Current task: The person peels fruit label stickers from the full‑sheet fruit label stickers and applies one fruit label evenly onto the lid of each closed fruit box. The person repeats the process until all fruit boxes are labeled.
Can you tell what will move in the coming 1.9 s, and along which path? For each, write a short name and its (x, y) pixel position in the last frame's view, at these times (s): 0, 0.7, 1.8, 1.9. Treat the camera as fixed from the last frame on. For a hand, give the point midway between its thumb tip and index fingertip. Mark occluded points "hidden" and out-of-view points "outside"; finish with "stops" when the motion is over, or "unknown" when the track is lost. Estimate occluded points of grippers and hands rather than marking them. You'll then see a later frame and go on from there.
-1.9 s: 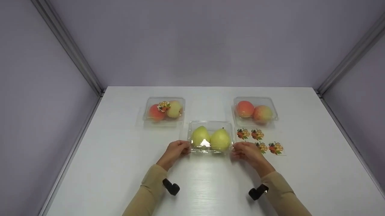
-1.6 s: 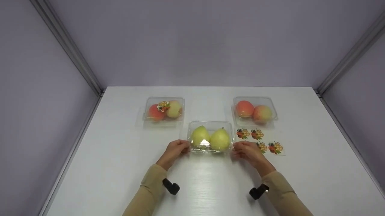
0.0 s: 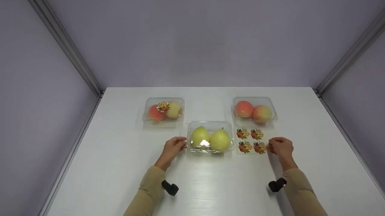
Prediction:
right hand: (269, 139) (278, 144) stops

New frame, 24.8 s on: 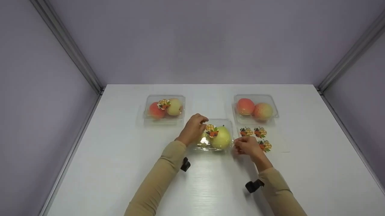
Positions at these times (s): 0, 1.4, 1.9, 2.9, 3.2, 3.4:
left hand: (207, 122) (217, 134) (220, 138) (214, 139) (213, 141) (210, 140)

